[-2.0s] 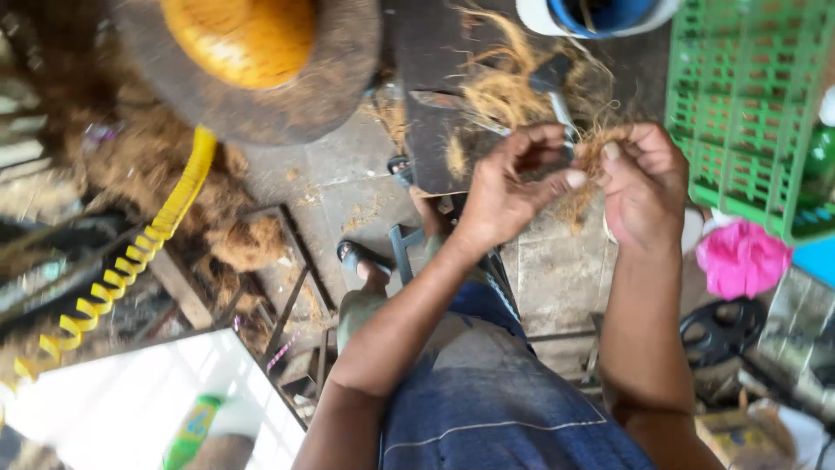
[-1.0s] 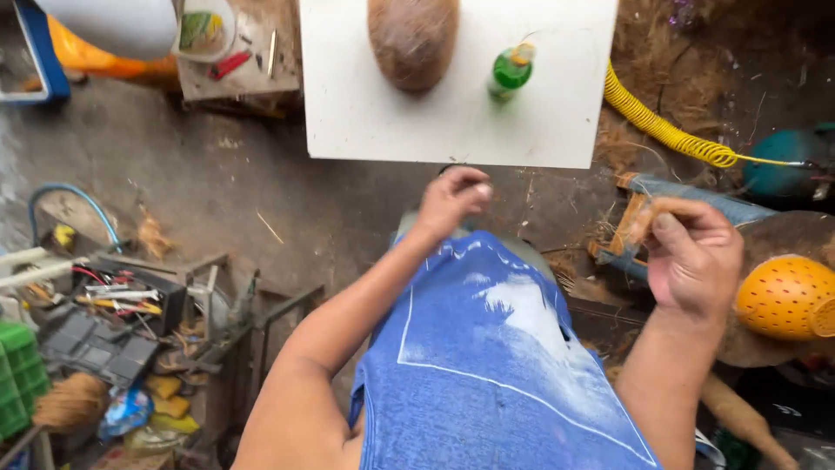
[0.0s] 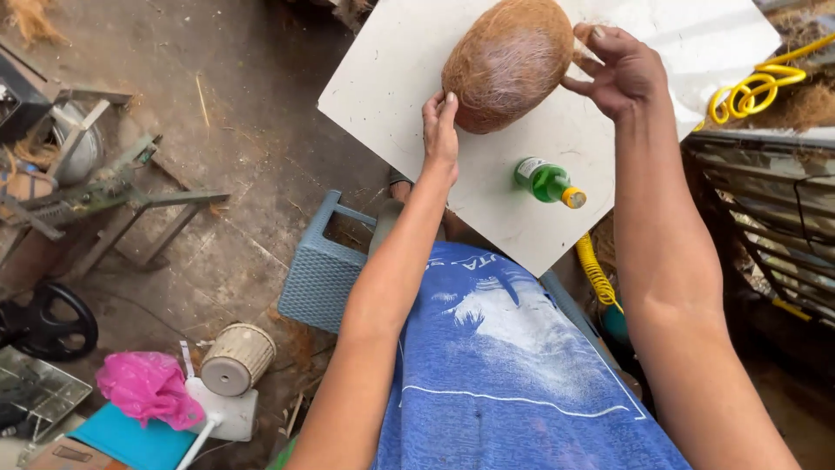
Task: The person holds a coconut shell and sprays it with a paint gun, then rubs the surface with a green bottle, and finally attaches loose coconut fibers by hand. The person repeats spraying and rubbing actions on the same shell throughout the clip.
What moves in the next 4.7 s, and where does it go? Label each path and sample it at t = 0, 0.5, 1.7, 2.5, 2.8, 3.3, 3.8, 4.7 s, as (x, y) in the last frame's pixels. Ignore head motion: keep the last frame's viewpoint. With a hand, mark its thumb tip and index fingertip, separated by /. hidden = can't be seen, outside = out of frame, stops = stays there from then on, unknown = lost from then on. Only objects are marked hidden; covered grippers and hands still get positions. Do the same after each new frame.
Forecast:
brown fiber-covered coconut shell: (509, 63) (463, 65) (450, 50) (480, 56) (485, 54) (535, 31) outside outside
tuft of loose coconut fibers: (582, 33) (557, 41) (469, 28) hidden hidden hidden hidden hidden
left hand: (451, 96)/(445, 91) (430, 81)/(437, 57) (414, 89)/(429, 54) (428, 92)/(446, 57) (441, 95)/(469, 60) (464, 56)/(491, 23) outside outside
right hand: (588, 38)/(595, 34) (562, 37)/(566, 34) (469, 42)/(463, 26) (540, 22)/outside (485, 130)/(497, 30) outside unknown

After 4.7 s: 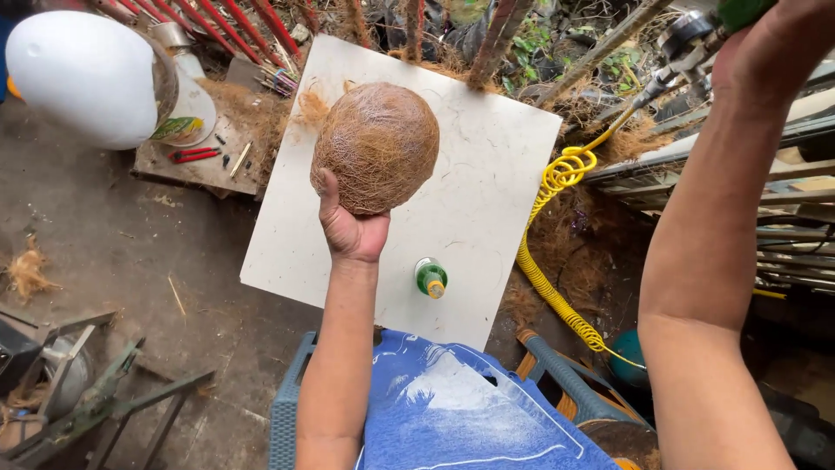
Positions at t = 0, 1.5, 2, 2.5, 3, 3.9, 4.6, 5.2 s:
brown fiber-covered coconut shell: (376, 148) (342, 134) (349, 138) (355, 144) (341, 146) (356, 161) (398, 155) (400, 160)
green spray gun with metal cup: hidden (533, 201) (510, 204) (524, 183) (474, 205) (499, 184) (531, 176) (558, 164)
left hand: (322, 165)/(342, 142) (340, 164)/(327, 141) (350, 168)/(332, 144) (353, 171)/(336, 145) (336, 169)/(341, 150) (321, 181)/(332, 156) (392, 169)/(395, 162) (400, 182)/(398, 167)

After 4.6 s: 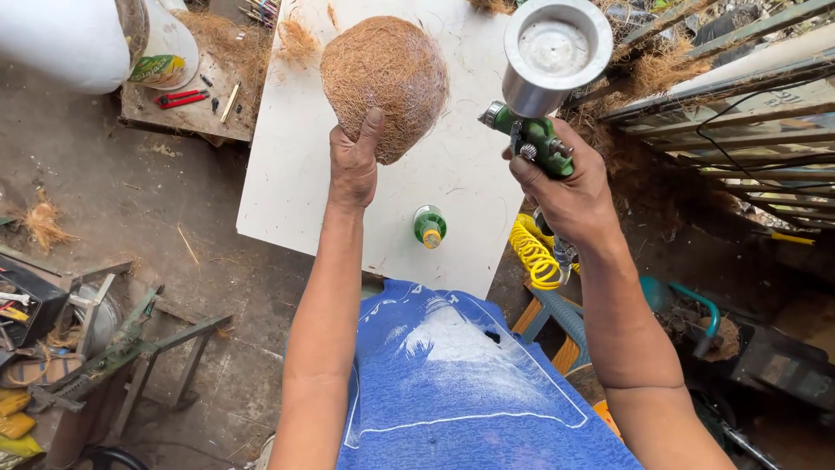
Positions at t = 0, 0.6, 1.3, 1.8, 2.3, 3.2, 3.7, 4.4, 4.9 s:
brown fiber-covered coconut shell: (385, 86) (388, 93) (362, 100) (363, 85) (364, 100) (376, 110) (383, 108) (373, 110) (364, 105)
green spray gun with metal cup: (538, 107) (570, 92) (648, 137) (540, 152) (572, 136) (559, 115) (549, 119) (553, 129) (571, 122)
left hand: (379, 104)/(383, 95) (389, 119)/(387, 101) (301, 146)/(308, 116) (306, 136)/(314, 105) (304, 144)/(312, 110) (314, 149)/(325, 110) (330, 141)/(341, 99) (321, 144)/(329, 98) (297, 140)/(308, 107)
right hand: (515, 159)/(520, 124) (538, 139)/(543, 109) (610, 166)/(626, 145) (509, 197)/(516, 175) (534, 177)/(539, 150) (536, 164)/(538, 133) (531, 166)/(529, 145) (531, 173)/(530, 153) (539, 161)/(543, 141)

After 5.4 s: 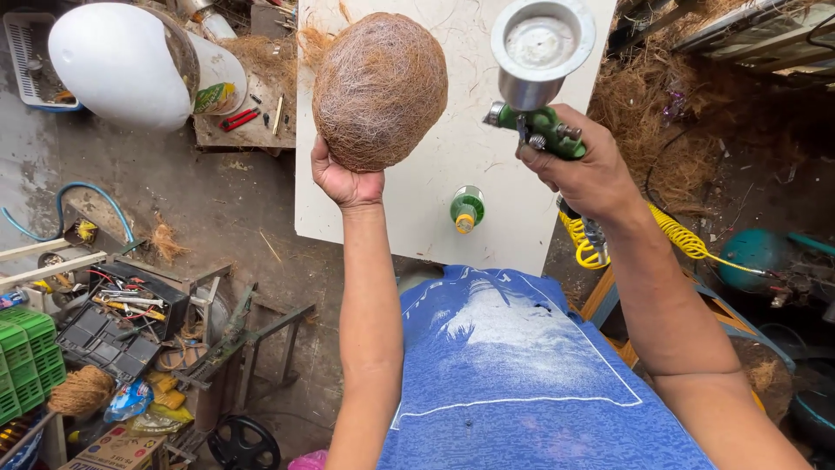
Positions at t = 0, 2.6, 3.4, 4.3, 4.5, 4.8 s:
brown fiber-covered coconut shell: (380, 91) (386, 124) (383, 174) (459, 175) (518, 156) (567, 111)
left hand: (325, 136)/(331, 109) (331, 174)/(343, 132) (277, 234)/(326, 181) (372, 197)/(394, 173) (422, 184)/(446, 153) (474, 162)/(492, 122)
right hand: (518, 152)/(520, 129) outside (480, 191)/(485, 153) (574, 256)/(592, 227) (623, 237)/(649, 206) (750, 172)/(758, 143)

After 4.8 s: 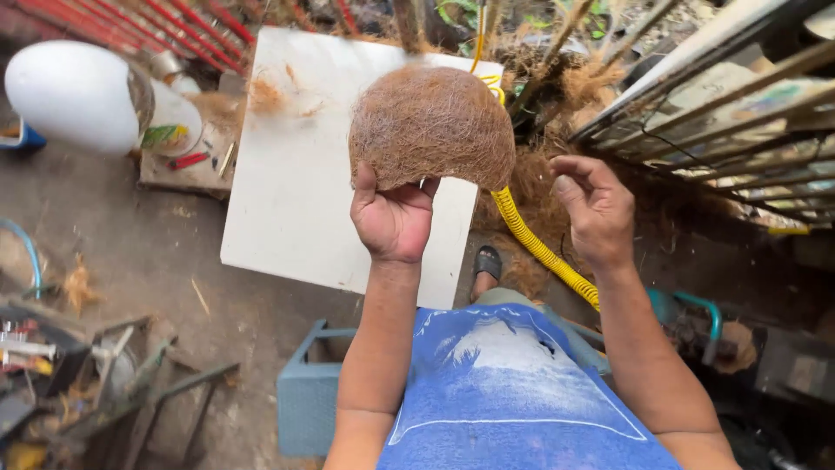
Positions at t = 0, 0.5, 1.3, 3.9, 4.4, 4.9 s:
brown fiber-covered coconut shell: (432, 128) (464, 126) (461, 114) (543, 130) (556, 128) (510, 136)
left hand: (361, 161)/(377, 133) (399, 176)/(409, 146) (410, 157)/(426, 129) (489, 188)/(509, 141) (489, 202)/(514, 142) (500, 208)/(514, 172)
right hand: (557, 175)/(558, 155) (564, 143)/(559, 63) (591, 132)/(585, 53) unknown

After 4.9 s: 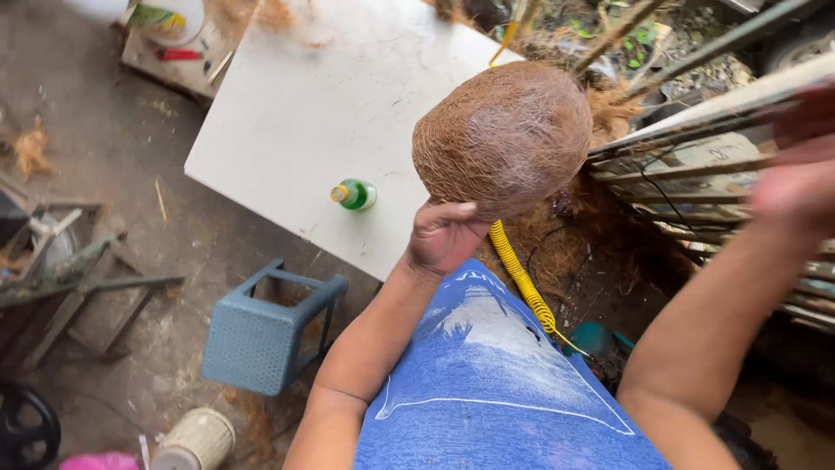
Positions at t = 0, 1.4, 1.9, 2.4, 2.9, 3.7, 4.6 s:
brown fiber-covered coconut shell: (502, 138) (261, 146) (259, 132) (217, 175) (266, 217) (185, 214) (136, 167)
green glass bottle: (354, 195) hidden hidden hidden hidden (332, 201) (98, 237)
left hand: (471, 207)/(495, 176) (228, 256)/(242, 197) (243, 236)/(266, 182) (222, 256)/(235, 195) (222, 339)/(227, 280) (153, 261)/(168, 223) (126, 234)/(128, 245)
right hand: outside/(806, 92) (290, 117)/(319, 42) (267, 76)/(268, 24) (18, 92)/(175, 28) (289, 124)/(281, 80) (341, 206)/(349, 186) (144, 266)/(148, 207)

